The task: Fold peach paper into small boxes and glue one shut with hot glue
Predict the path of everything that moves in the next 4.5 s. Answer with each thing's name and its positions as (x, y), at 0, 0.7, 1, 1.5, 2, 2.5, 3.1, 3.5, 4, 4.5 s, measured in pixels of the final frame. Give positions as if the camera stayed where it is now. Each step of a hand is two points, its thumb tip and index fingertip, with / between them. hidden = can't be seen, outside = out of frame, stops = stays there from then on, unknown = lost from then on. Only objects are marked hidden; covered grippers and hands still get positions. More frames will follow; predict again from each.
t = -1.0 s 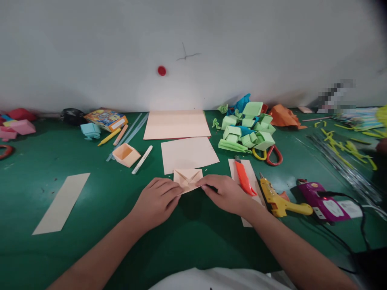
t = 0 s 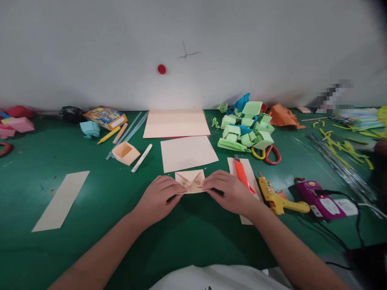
folded peach origami paper: (190, 182) (187, 174) (188, 175) (188, 176) (186, 177) (187, 177) (188, 178) (191, 180) stops
left hand: (181, 192)/(186, 191) (178, 180)/(182, 175) (177, 180)/(181, 178) (179, 186)/(184, 185) (179, 191)/(185, 186) (177, 198)/(185, 187) (183, 204)/(187, 188) (183, 207)/(189, 189) (177, 194)/(189, 187) (181, 199)/(190, 189)
right hand: (208, 189)/(202, 192) (204, 174)/(194, 169) (204, 177)/(197, 166) (202, 176)/(195, 176) (203, 181)/(196, 178) (213, 189)/(196, 180) (207, 179)/(200, 168) (208, 180)/(200, 169) (208, 184)/(204, 183) (207, 184)/(200, 181)

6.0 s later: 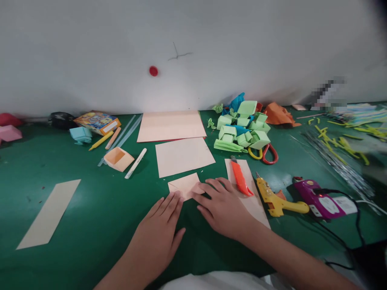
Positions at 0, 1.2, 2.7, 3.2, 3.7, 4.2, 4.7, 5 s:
folded peach origami paper: (185, 188) (183, 188) (190, 192) (190, 194) (188, 191) stops
left hand: (182, 224)/(186, 200) (199, 216)/(200, 199) (182, 194)/(184, 196) (180, 204)/(187, 196) (184, 206)/(187, 195) (177, 193)/(184, 182) (176, 190)/(176, 172) (176, 191)/(172, 175)
right hand: (200, 204)/(190, 195) (197, 208)/(198, 206) (200, 188)/(192, 187) (206, 204)/(193, 192) (195, 209)/(187, 185) (198, 194)/(188, 183) (198, 190)/(190, 177) (199, 188)/(192, 174)

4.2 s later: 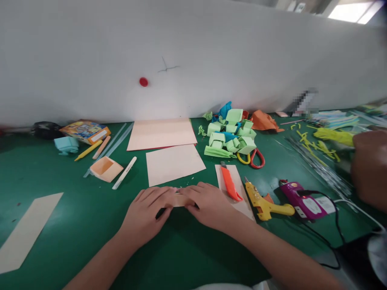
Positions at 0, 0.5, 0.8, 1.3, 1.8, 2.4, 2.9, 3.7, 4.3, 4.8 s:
left hand: (168, 202)/(176, 191) (167, 199)/(167, 181) (167, 200)/(164, 184) (165, 202)/(169, 200) (162, 201)/(172, 206) (172, 213)/(182, 205) (178, 220)/(187, 211) (170, 209)/(178, 206) (169, 208)/(179, 202) (168, 200)/(173, 196)
right hand: (189, 202)/(180, 191) (190, 198)/(181, 185) (190, 196)/(183, 182) (192, 194)/(184, 181) (196, 194)/(188, 182) (195, 197)/(188, 191) (194, 199)/(189, 194) (191, 218)/(184, 197) (192, 207)/(186, 203) (196, 198)/(186, 192)

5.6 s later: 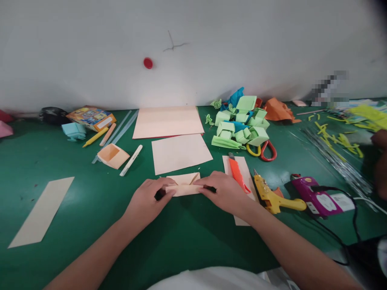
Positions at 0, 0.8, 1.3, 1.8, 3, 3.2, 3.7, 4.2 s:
left hand: (174, 190)/(174, 185) (173, 193)/(177, 190) (175, 196)/(178, 191) (171, 199)/(182, 194) (182, 217)/(189, 195) stops
right hand: (201, 188)/(193, 186) (201, 191)/(194, 189) (203, 195)/(197, 194) (204, 197)/(199, 197) (207, 201)/(198, 185) (209, 194)/(203, 174) (206, 195)/(204, 170) (203, 199)/(191, 186)

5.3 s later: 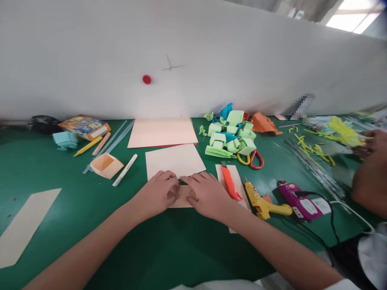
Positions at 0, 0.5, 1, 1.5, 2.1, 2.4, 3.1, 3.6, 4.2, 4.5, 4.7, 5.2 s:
folded peach origami paper: (183, 197) (183, 198) (183, 200) (184, 199) (187, 204) (186, 203) (187, 201) (186, 201) (181, 201) (182, 202) (182, 203) (176, 211)
left hand: (174, 191)/(177, 193) (173, 190)/(174, 192) (170, 192)/(171, 197) (169, 196)/(175, 195) (170, 212)/(186, 202) (168, 210)/(183, 203) (172, 211)/(190, 203) (174, 225)/(189, 204) (172, 223)/(185, 205) (175, 226)/(183, 203) (172, 208)/(177, 193) (166, 206)/(171, 203)
right hand: (189, 195)/(182, 181) (190, 194)/(181, 191) (194, 192)/(185, 190) (198, 196)/(189, 195) (198, 214)/(190, 208) (193, 213)/(190, 203) (197, 206)/(190, 203) (195, 205)/(189, 201) (198, 205)/(189, 200) (202, 207)/(190, 198) (202, 205)/(193, 198) (189, 205)/(184, 203)

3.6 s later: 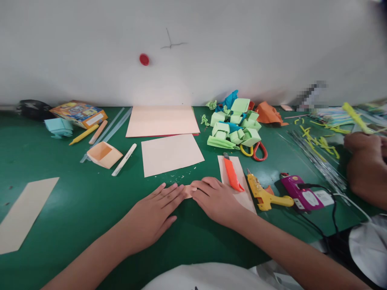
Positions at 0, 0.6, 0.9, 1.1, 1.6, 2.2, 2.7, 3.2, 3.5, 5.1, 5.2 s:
folded peach origami paper: (187, 192) (182, 192) (183, 192) (183, 194) (177, 202) (176, 202) (178, 205) (177, 198) (178, 200) (177, 205) (177, 206)
left hand: (175, 215)/(190, 195) (174, 213)/(186, 195) (176, 216)/(184, 193) (173, 199)/(178, 184) (167, 196)/(172, 193) (169, 200)/(169, 193) (168, 200)/(170, 194) (165, 200)/(176, 193) (162, 204)/(179, 199) unknown
right hand: (197, 196)/(190, 192) (199, 196)/(191, 191) (203, 198)/(191, 189) (204, 196)/(195, 189) (191, 196)/(185, 193) (201, 192)/(194, 199) (197, 198)/(196, 202) (199, 191)/(190, 188) (201, 196)/(181, 191) (204, 190)/(195, 192) (205, 191)/(195, 193)

